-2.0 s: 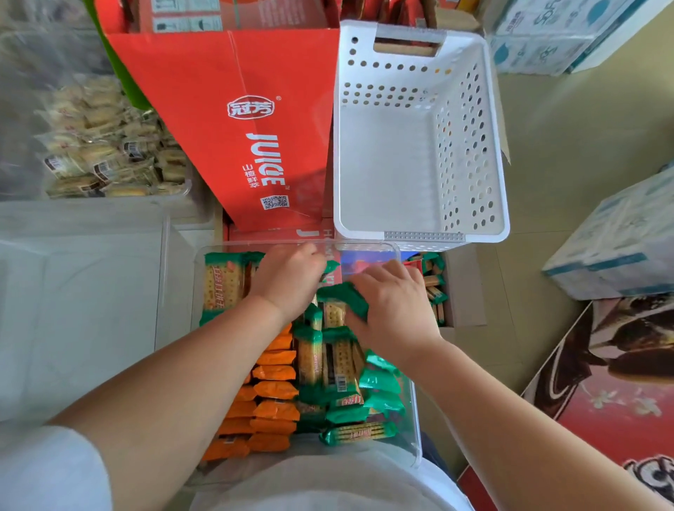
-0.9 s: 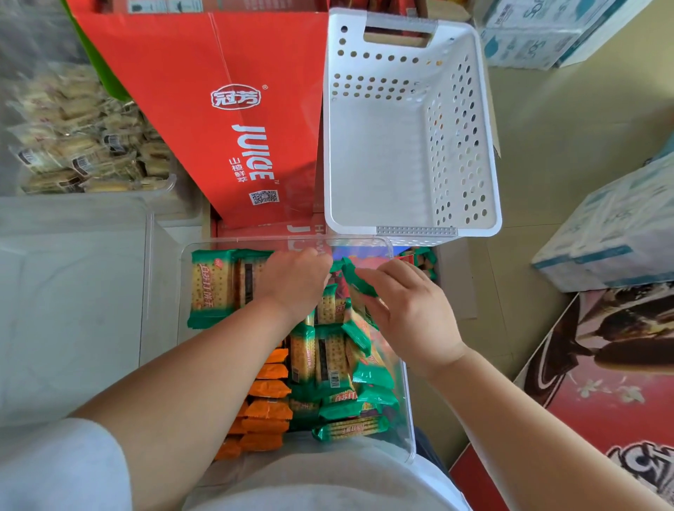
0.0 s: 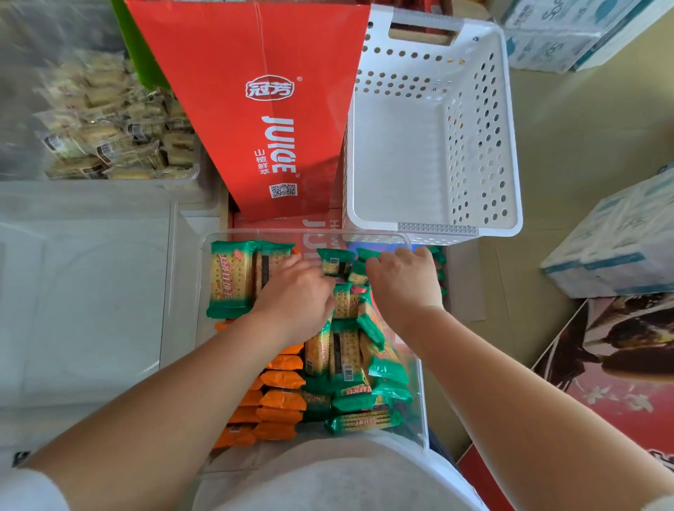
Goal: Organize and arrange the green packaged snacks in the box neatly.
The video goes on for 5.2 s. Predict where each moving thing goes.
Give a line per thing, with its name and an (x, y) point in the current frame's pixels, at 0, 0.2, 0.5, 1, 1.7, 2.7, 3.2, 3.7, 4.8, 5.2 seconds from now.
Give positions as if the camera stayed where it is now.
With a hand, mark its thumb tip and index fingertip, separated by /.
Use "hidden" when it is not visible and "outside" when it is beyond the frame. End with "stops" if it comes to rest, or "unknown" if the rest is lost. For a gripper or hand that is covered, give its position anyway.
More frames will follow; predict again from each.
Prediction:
green cracker packet: (317, 350) (317, 350) (319, 349) (320, 353) (327, 271) (341, 266) (331, 264) stops
bunch of green cracker packets: hidden hidden hidden hidden hidden (318, 328) (342, 315) (342, 315) (292, 318) (292, 306)
left hand: (331, 291)/(322, 297) (323, 323)/(327, 301) (309, 323)/(330, 306) (322, 331)/(325, 315) (323, 272)/(320, 260) (341, 273)/(341, 260) (357, 303)/(329, 303) (351, 324)/(332, 292) (300, 334)/(276, 297) (300, 322)/(279, 286)
right hand: (387, 282)/(380, 280) (384, 280)/(377, 275) (363, 343)/(388, 328) (390, 298)/(389, 297) (401, 298)/(391, 298) (401, 318)/(372, 302) (403, 300)/(399, 297) (404, 296)/(400, 300) (359, 332)/(337, 300) (352, 333)/(335, 290)

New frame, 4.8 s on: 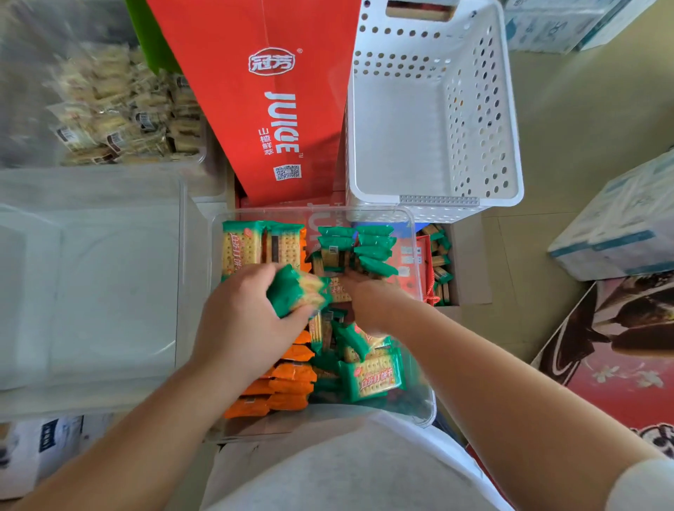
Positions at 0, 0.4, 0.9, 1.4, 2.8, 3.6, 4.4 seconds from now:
bunch of green cracker packets: (300, 291) (300, 281) (309, 268) (302, 273) (355, 264) (350, 258) hidden
left hand: (309, 305)/(285, 271) (309, 293)/(287, 261) (318, 280)/(294, 240) (314, 286)/(287, 245) (346, 277)/(351, 245) (277, 282)/(273, 251) (373, 262)/(378, 234)
right hand: (366, 309)/(343, 279) (359, 310)/(341, 270) (363, 315)/(341, 272) (364, 306)/(337, 270) (385, 303)/(393, 292) (318, 296)/(337, 291) (335, 301)/(340, 297)

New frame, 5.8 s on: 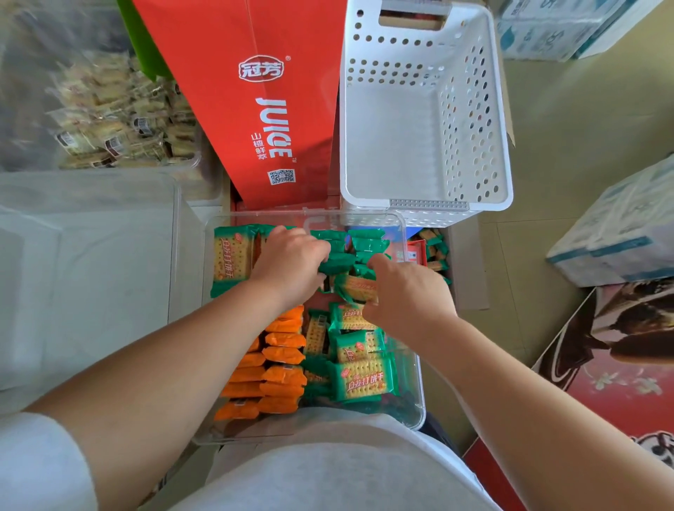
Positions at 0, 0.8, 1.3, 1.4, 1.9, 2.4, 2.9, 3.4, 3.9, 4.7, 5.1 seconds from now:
green cracker packet: (357, 289) (350, 300) (376, 283) (371, 288) (363, 289) (362, 287) hidden hidden hidden hidden hidden
green cracker packet: hidden hidden (354, 316) (354, 316) (363, 320) (348, 320) (302, 298) (335, 296) (341, 300) (332, 309) (332, 309)
left hand: (320, 277)/(317, 266) (334, 290)/(343, 281) (314, 295)/(312, 295) (317, 301)/(313, 296) (359, 329)/(349, 309) (332, 319)/(331, 313) (296, 305)/(286, 306) (321, 305)/(327, 305) (305, 311)/(310, 314) (319, 372)/(304, 343) (309, 343)/(303, 348)
right hand: (369, 295)/(375, 274) (364, 306)/(347, 297) (389, 289)/(382, 276) (379, 295)/(374, 286) (390, 300)/(388, 297) (395, 297)/(384, 300) (329, 310)/(323, 278) (365, 291)/(360, 292) (341, 347)/(352, 333) (342, 366)/(351, 325) (336, 373)/(345, 325)

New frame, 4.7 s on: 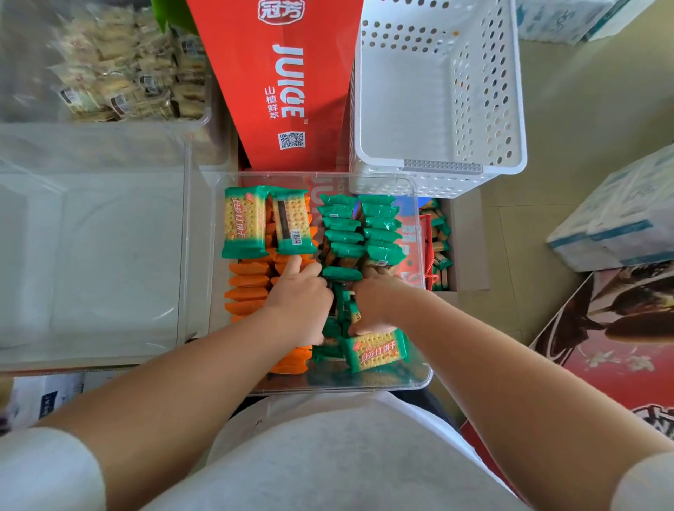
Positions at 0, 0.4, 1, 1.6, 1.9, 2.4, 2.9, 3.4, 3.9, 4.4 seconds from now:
green cracker packet: (376, 350) (376, 350) (376, 350) (376, 350) (376, 350) (376, 350) (357, 297) (384, 294) (418, 313) (397, 298)
green cracker packet: hidden hidden hidden hidden hidden hidden hidden (368, 318) (370, 311) (361, 302)
left hand: (326, 335)/(312, 307) (317, 307)/(311, 311) (312, 281)/(316, 287) (337, 280)/(328, 282) (330, 293)/(320, 284) (337, 288)/(319, 287) (328, 289)/(321, 283) (332, 358)/(319, 329) (312, 331)/(310, 329) (332, 294)/(327, 288)
right hand: (349, 329)/(358, 292) (344, 334)/(353, 290) (349, 293)/(368, 273) (365, 294)/(386, 272) (364, 294)/(387, 271) (377, 293)/(403, 291) (382, 299)/(366, 288) (385, 280)/(385, 272) (396, 293)/(398, 279) (393, 303)/(404, 302)

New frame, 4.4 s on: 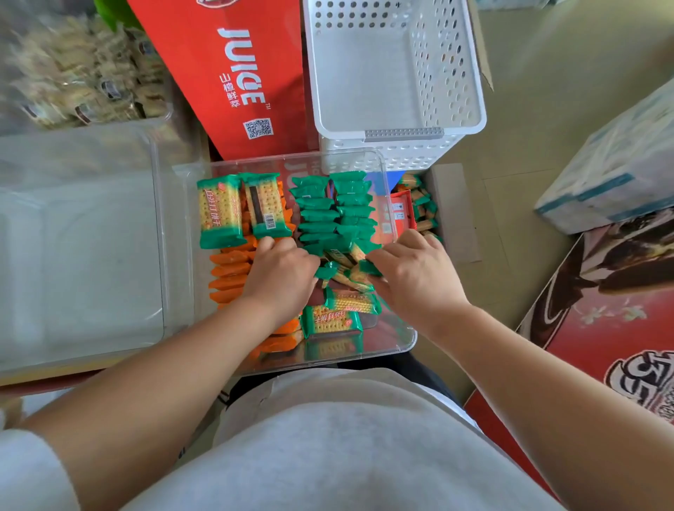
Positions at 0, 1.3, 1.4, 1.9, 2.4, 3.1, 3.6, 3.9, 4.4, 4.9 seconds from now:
green cracker packet: (343, 276) (345, 294) (346, 299) (335, 291) (320, 282) (321, 269) (315, 268) (315, 268) (315, 268) hidden
pair of green cracker packets: hidden hidden hidden (333, 309) (333, 309) (333, 309) (310, 318) (307, 320) (325, 311) (366, 303)
left hand: (315, 273)/(310, 268) (319, 303)/(328, 282) (318, 309)/(326, 290) (322, 294)/(332, 271) (320, 290)/(312, 274) (306, 274)/(302, 261) (291, 299)/(289, 266) (290, 298)/(289, 265) (297, 294)/(296, 259) (321, 281)/(319, 248)
right hand: (373, 273)/(383, 271) (371, 272)/(378, 264) (374, 278)/(373, 270) (346, 304)/(355, 290) (357, 281)/(365, 267) (393, 283)/(373, 263) (338, 316)/(298, 296) (340, 317)/(301, 296) (347, 323)/(329, 295) (383, 323)/(391, 299)

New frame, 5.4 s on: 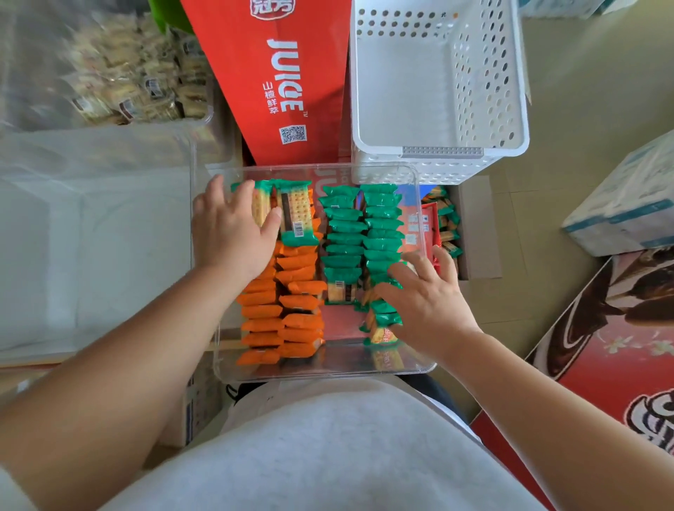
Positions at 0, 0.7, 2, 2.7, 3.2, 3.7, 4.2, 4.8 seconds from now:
green cracker packet with red lettering: (256, 209) (261, 233) (262, 212) (262, 212) (263, 207) (264, 228) (266, 248) (269, 246)
green cracker packet with barcode: (296, 213) (296, 213) (296, 213) (296, 213) (297, 214) (299, 214) (299, 217) (304, 224)
pair of green cracker packets: (383, 313) (387, 319) (404, 329) (383, 321) stops
left hand: (274, 206)/(247, 183) (267, 225)/(251, 187) (390, 331)/(389, 321) (272, 215)/(248, 183) (296, 221)/(295, 194) (304, 221)/(281, 174) (304, 227)/(287, 188) (303, 227)/(293, 195)
right hand: (404, 325)/(389, 295) (395, 327)/(385, 288) (414, 303)/(410, 280) (382, 284)/(385, 242) (358, 299)/(336, 276) (342, 292)/(324, 271) (348, 278)/(331, 270) (337, 287)/(329, 267)

